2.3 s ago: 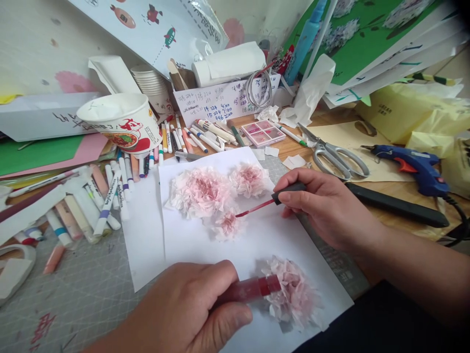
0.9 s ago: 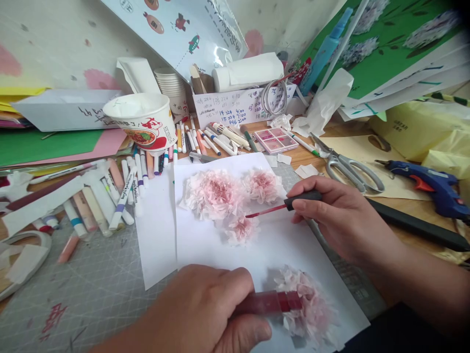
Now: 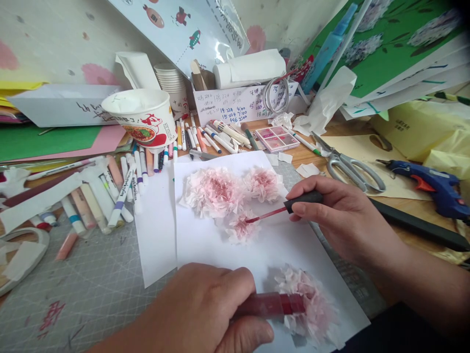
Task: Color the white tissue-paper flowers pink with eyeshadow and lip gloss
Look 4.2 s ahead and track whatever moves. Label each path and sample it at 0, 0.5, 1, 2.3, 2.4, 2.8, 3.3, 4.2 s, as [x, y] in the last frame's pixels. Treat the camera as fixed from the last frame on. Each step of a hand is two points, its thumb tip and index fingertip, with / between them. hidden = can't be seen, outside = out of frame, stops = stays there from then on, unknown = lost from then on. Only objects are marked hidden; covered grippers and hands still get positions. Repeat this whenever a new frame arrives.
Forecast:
left hand: [273, 319]/[240, 329] [277, 323]/[241, 327] [275, 324]/[241, 330] [268, 324]/[232, 322] [270, 326]/[233, 323] [268, 321]/[234, 321] [273, 323]/[237, 325] [273, 323]/[239, 325]

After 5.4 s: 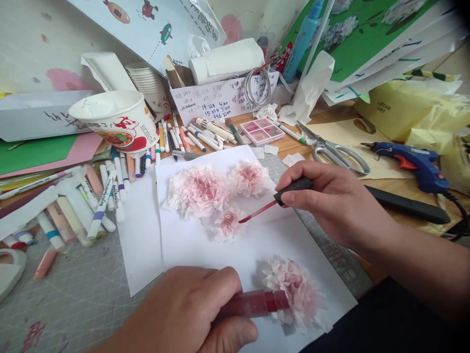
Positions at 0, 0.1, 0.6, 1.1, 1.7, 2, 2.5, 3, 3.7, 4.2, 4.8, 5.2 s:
lip gloss wand with black cap: [277, 199] [274, 199] [271, 203] [269, 202] [268, 204] [269, 202] [267, 202] [270, 200] [274, 200] [272, 201] [275, 195] [279, 198]
right hand: [278, 195]/[283, 195] [274, 196]/[279, 196] [272, 199]/[276, 200] [269, 199]/[273, 197] [267, 201]/[271, 201] [269, 198]/[273, 197] [267, 197]/[271, 198] [268, 193]/[274, 196] [272, 192]/[278, 194] [269, 192]/[276, 195] [272, 188]/[278, 192] [277, 190]/[282, 192]

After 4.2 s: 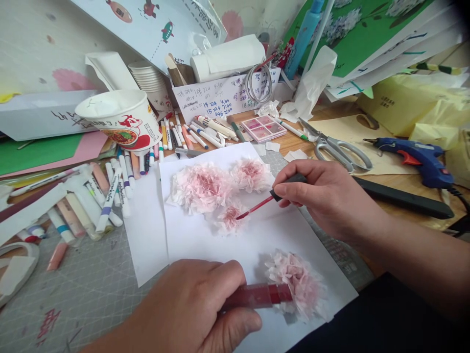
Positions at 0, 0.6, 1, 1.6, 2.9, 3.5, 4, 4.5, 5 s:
lip gloss wand with black cap: [273, 195] [277, 190] [281, 193] [280, 196] [273, 200] [272, 196] [265, 198] [264, 196] [261, 199]
right hand: [270, 187]/[277, 190] [274, 183]/[279, 187] [279, 184]/[284, 187] [278, 188]/[283, 191] [271, 196]/[275, 195] [273, 192]/[276, 189] [266, 197]/[270, 190] [268, 194]/[270, 186] [263, 195]/[265, 185]

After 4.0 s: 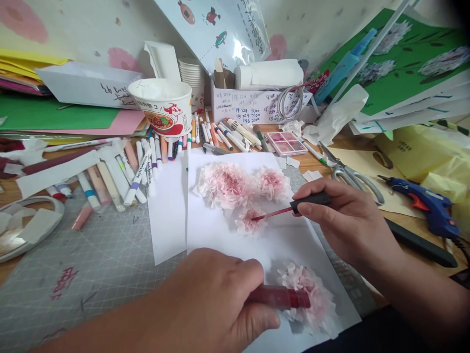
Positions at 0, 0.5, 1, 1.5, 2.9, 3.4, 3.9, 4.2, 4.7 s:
lip gloss wand with black cap: [292, 207] [291, 205] [288, 207] [288, 204] [282, 205] [291, 205] [281, 208] [285, 208] [279, 207]
right hand: [296, 206]/[298, 200] [296, 203]/[298, 197] [292, 204]/[294, 195] [292, 203]/[293, 196] [285, 206]/[287, 199] [293, 203]/[297, 195] [283, 209]/[286, 203] [286, 206]/[290, 202] [279, 209]/[283, 203]

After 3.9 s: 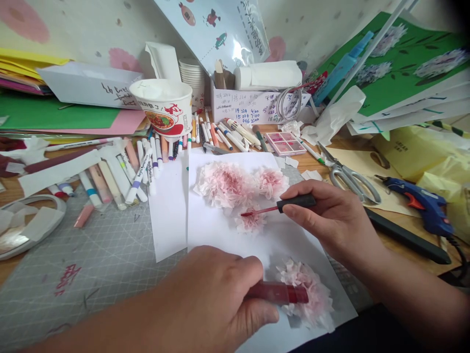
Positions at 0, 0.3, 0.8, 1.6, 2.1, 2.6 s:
lip gloss wand with black cap: [280, 206] [284, 206] [278, 206] [277, 204] [353, 202] [305, 243]
pink lip gloss tube: [272, 292] [272, 293] [271, 293] [270, 290] [259, 254] [263, 258]
left hand: [271, 303]/[243, 308] [276, 307]/[242, 311] [273, 310]/[242, 312] [273, 301]/[243, 305] [268, 259]/[244, 281] [270, 266]/[243, 286]
right hand: [281, 207]/[285, 202] [285, 205]/[288, 201] [278, 207]/[282, 202] [279, 204]/[282, 199] [362, 186]/[361, 193] [309, 249]/[308, 244]

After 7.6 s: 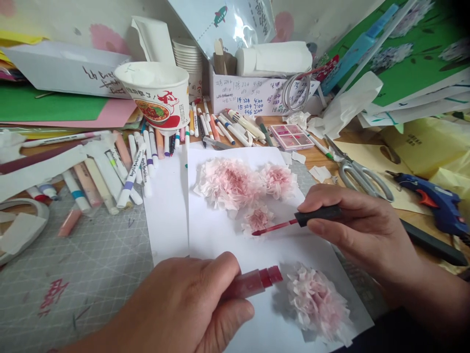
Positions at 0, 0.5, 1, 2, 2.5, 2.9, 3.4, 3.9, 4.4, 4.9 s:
right hand: [302, 220]/[305, 216] [306, 221]/[308, 220] [301, 221]/[302, 216] [307, 219]/[309, 213] [305, 221]/[309, 216] [304, 222]/[308, 212] [305, 223]/[308, 217] [310, 224]/[313, 219] [309, 228]/[311, 221] [312, 225]/[315, 218]

